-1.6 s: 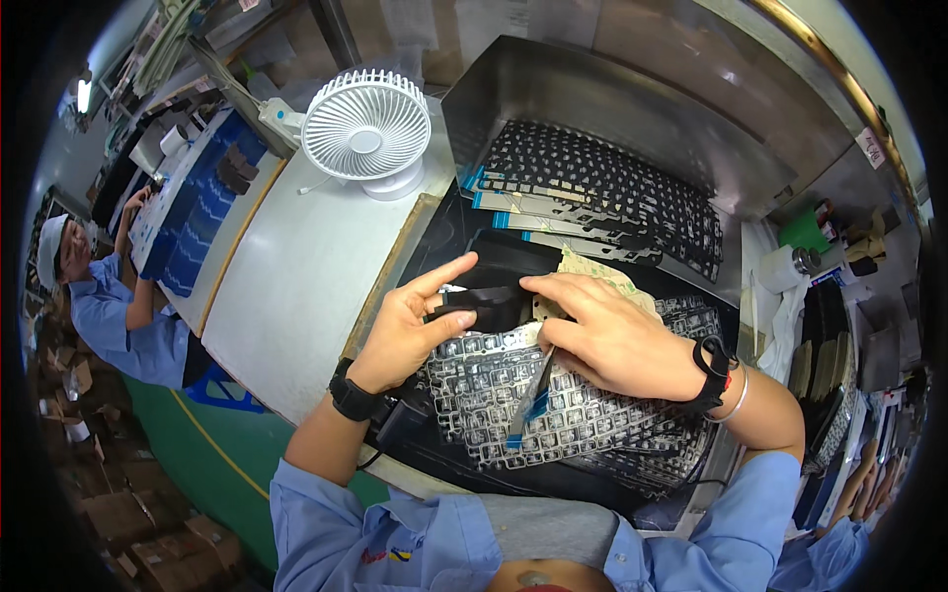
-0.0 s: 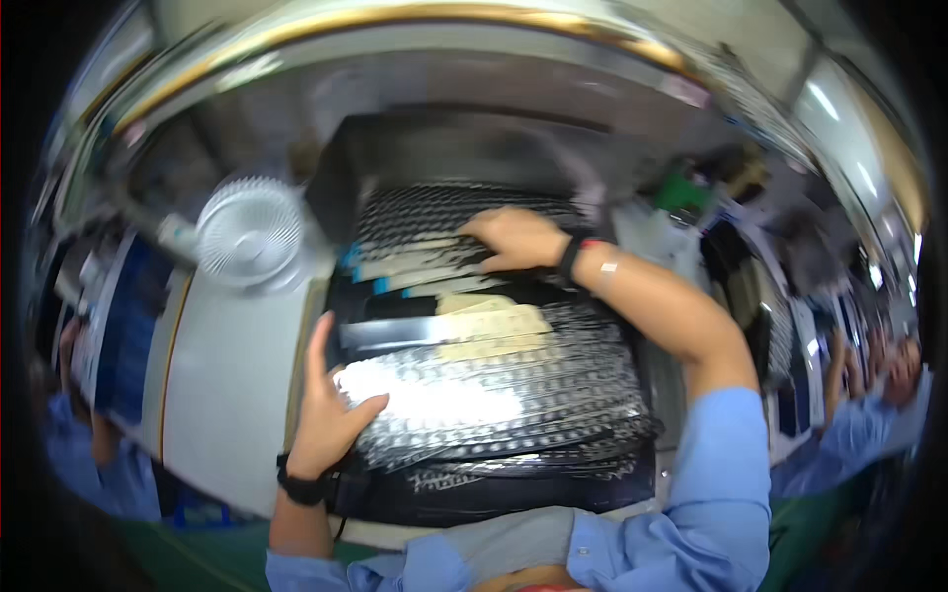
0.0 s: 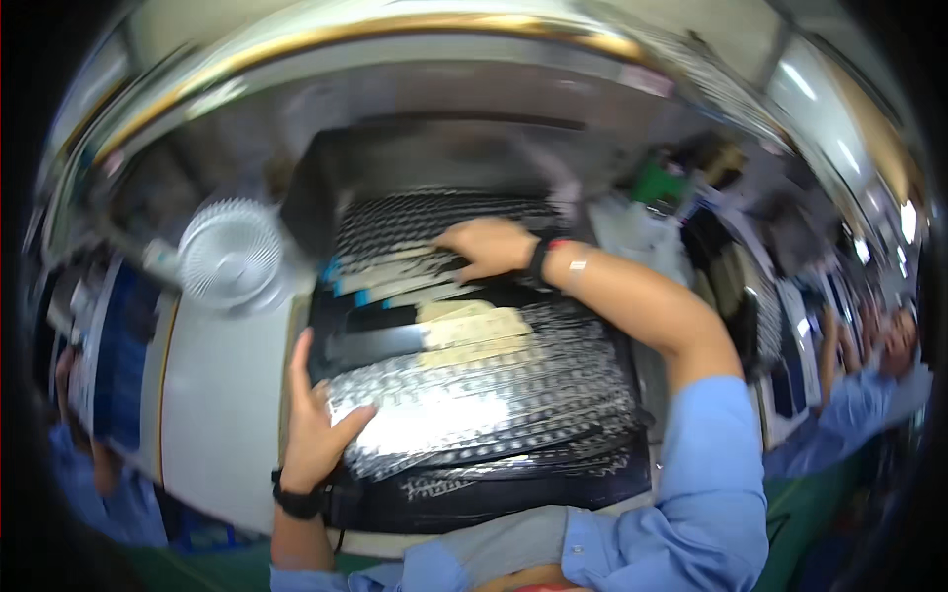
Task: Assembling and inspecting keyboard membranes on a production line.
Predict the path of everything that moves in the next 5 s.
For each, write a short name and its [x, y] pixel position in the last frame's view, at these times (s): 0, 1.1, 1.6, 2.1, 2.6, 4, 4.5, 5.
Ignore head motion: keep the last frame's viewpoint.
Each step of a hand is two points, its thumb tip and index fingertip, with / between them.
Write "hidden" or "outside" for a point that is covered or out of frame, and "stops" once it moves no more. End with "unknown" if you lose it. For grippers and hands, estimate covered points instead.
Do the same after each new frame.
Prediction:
bunch of keyboard membranes with cream tabs: [452, 229] [423, 264] [444, 388] [438, 392] [441, 399] [450, 411] stops
left hand: [376, 415]/[321, 334] [370, 399]/[376, 380] [291, 366]/[353, 355] [351, 395]/[365, 380] [354, 395]/[366, 381] [357, 407]/[366, 392] [366, 416]/[370, 394] [387, 424]/[368, 373]
right hand: [462, 278]/[439, 244] [494, 224]/[474, 214] [487, 330]/[468, 315] [474, 314]/[474, 316] [473, 308]/[475, 317] [457, 310]/[479, 300] [463, 240]/[462, 223] [458, 267]/[436, 233]

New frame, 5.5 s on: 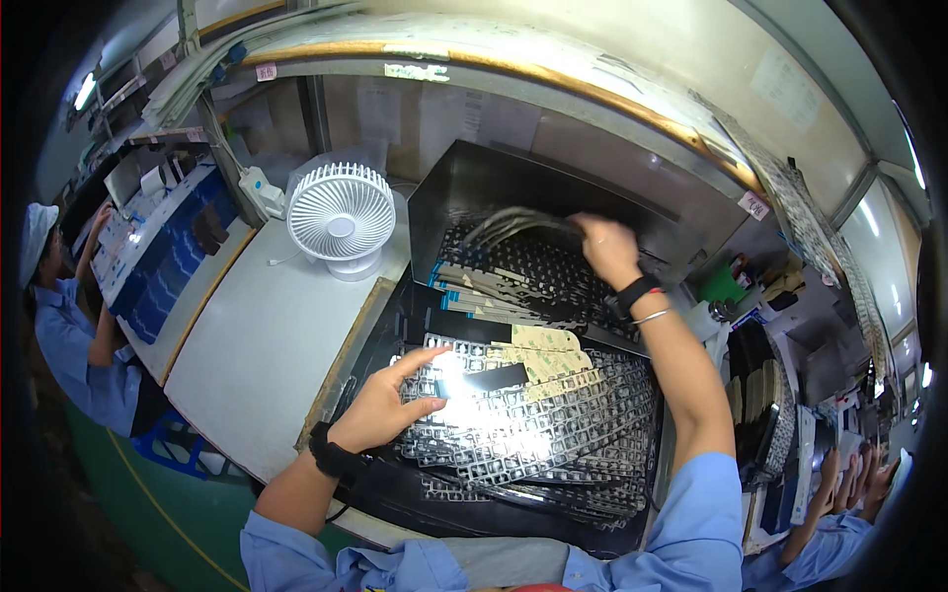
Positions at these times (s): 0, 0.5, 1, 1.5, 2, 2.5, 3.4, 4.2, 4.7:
bunch of keyboard membranes with cream tabs: [518, 419] [529, 437] [524, 442] [520, 444] [526, 453] [523, 450] [523, 452] [535, 482] [534, 402]
keyboard membranes with black strip and cream tab: [545, 229] [529, 391] [526, 402] [530, 408] [532, 426] [532, 434] [536, 444] [551, 476] [547, 409]
left hand: [443, 402]/[438, 350] [410, 339]/[442, 362] [440, 398]/[441, 378] [436, 405]/[439, 379] [437, 408]/[438, 381] [438, 408]/[440, 382] [433, 409]/[438, 380] [434, 513]/[434, 484] [429, 409]/[379, 318]
right hand: [581, 235]/[578, 222] [576, 370]/[557, 355] [556, 356]/[550, 351] [533, 352]/[545, 357] [530, 359]/[530, 360] [528, 356]/[531, 348] [538, 380]/[544, 372] [605, 442]/[614, 330] [638, 410]/[625, 317]

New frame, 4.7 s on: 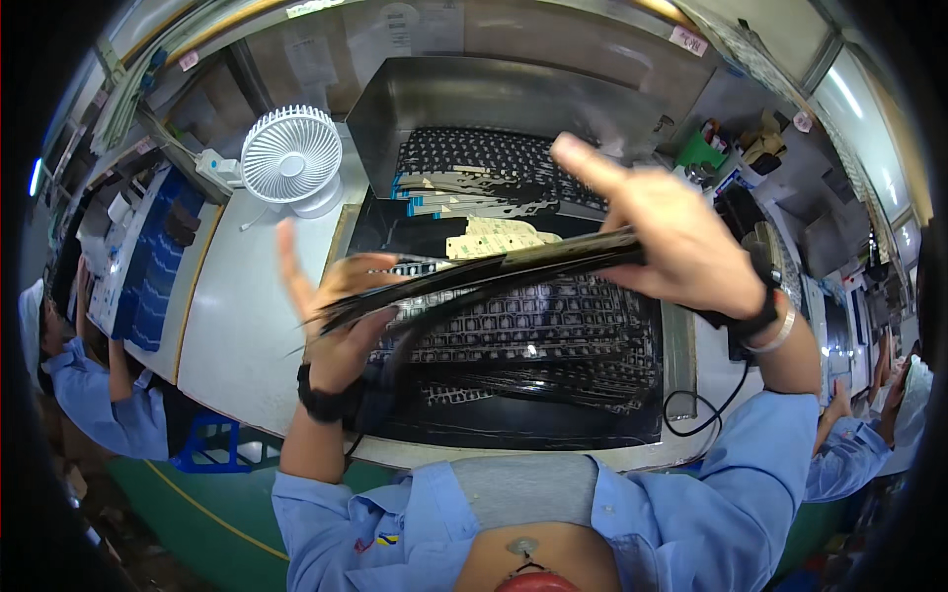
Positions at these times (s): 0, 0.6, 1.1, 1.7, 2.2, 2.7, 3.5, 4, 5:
bunch of keyboard membranes with cream tabs: [496, 274] [500, 126] [503, 158] stops
keyboard membranes with black strip and cream tab: [496, 266] [501, 131] hidden hidden hidden hidden hidden hidden hidden
single silver and black keyboard membrane: [504, 314] [504, 314] [496, 274] [530, 219] [542, 234] [546, 223] [506, 240] [515, 205] [475, 218]
left hand: [402, 311]/[336, 234] [396, 279]/[359, 228] [397, 288]/[361, 253] [355, 258]/[353, 236] [384, 267]/[386, 250] [395, 285]/[393, 257] [391, 277]/[389, 252] [361, 263]/[361, 244] [356, 256]/[381, 253]
right hand: [619, 274]/[573, 169] [550, 161]/[525, 126] [590, 274]/[580, 236] [610, 229]/[607, 221] [618, 222]/[618, 200] [575, 225]/[584, 172] [650, 202]/[654, 200] [617, 227]/[597, 224] [630, 219]/[621, 208]

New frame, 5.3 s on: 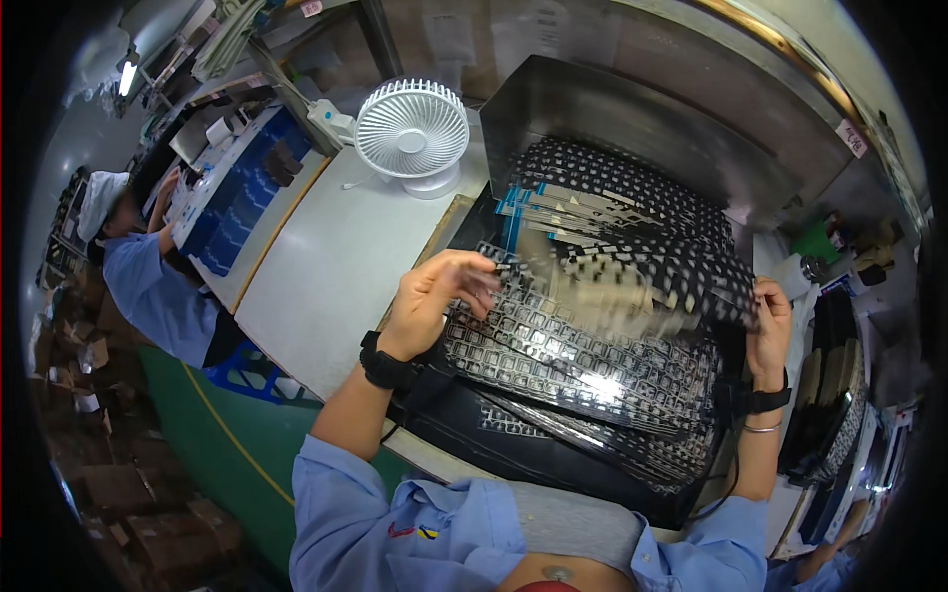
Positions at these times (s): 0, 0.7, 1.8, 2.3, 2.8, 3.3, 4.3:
single silver and black keyboard membrane: [622, 281] [600, 265] [581, 307] [587, 303] [567, 272] [599, 269] [573, 284]
left hand: [466, 268]/[486, 259] [472, 260]/[478, 233] [459, 254]/[467, 256] [470, 274]/[479, 256] [454, 257]/[460, 243] [456, 249]/[479, 256] [519, 316]/[524, 293]
right hand: [752, 296]/[752, 292] [741, 291]/[737, 272] [717, 311]/[719, 302] [723, 311]/[727, 299] [707, 317]/[698, 291] [730, 299]/[727, 278] [581, 346]/[572, 312]

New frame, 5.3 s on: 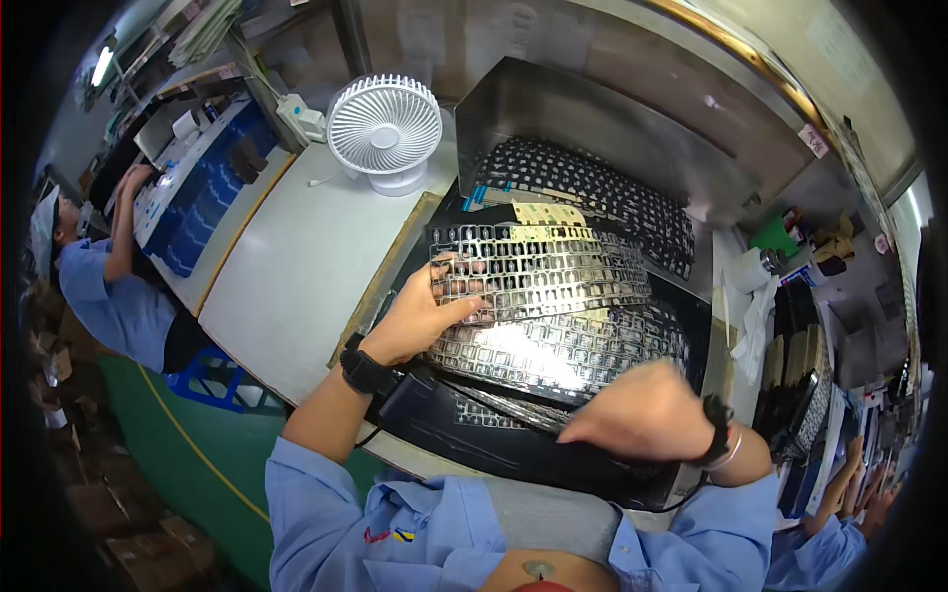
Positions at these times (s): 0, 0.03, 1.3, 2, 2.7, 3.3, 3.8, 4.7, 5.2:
single silver and black keyboard membrane: [541, 272] [539, 269] [575, 271] [594, 344] [594, 355] stops
left hand: [484, 301]/[486, 270] [476, 298]/[478, 267] [450, 247]/[434, 202] [430, 246]/[416, 199] [442, 250]/[430, 206] [438, 246]/[426, 203] [440, 249]/[428, 206] [425, 253]/[405, 204] [428, 251]/[406, 205]
right hand: [593, 416]/[595, 410] [616, 378]/[622, 381] [704, 281]/[702, 267] [702, 347]/[700, 343] [778, 405]/[810, 409] [819, 400]/[818, 405] [823, 393]/[822, 394] stops

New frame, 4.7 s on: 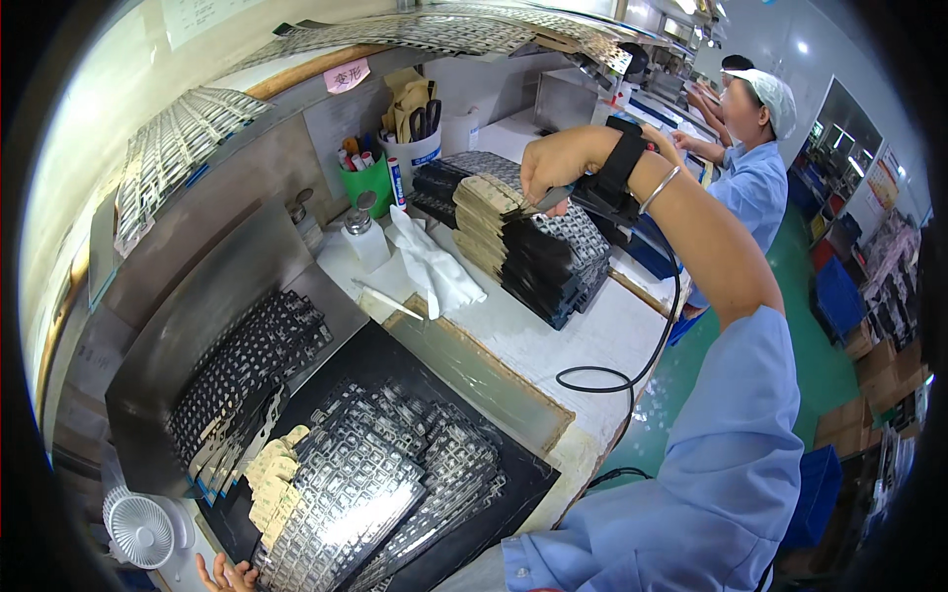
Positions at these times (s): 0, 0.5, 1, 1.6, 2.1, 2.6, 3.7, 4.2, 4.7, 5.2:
left hand: [231, 570]/[196, 557] [229, 569]/[197, 558] [231, 569]/[199, 557] [233, 569]/[201, 557] [235, 570]/[205, 559] [235, 571]/[203, 558] [191, 565]/[202, 557] [192, 560]/[208, 569] [212, 574]/[194, 556] [283, 574]/[222, 537]
right hand: [532, 204]/[538, 208] [535, 202]/[542, 209] [541, 200]/[543, 212] [537, 193]/[533, 207] [530, 289]/[536, 209] [555, 245]/[534, 217] [539, 246]/[527, 227] [532, 235]/[529, 221] [532, 244]/[526, 224] [362, 464]/[307, 423]

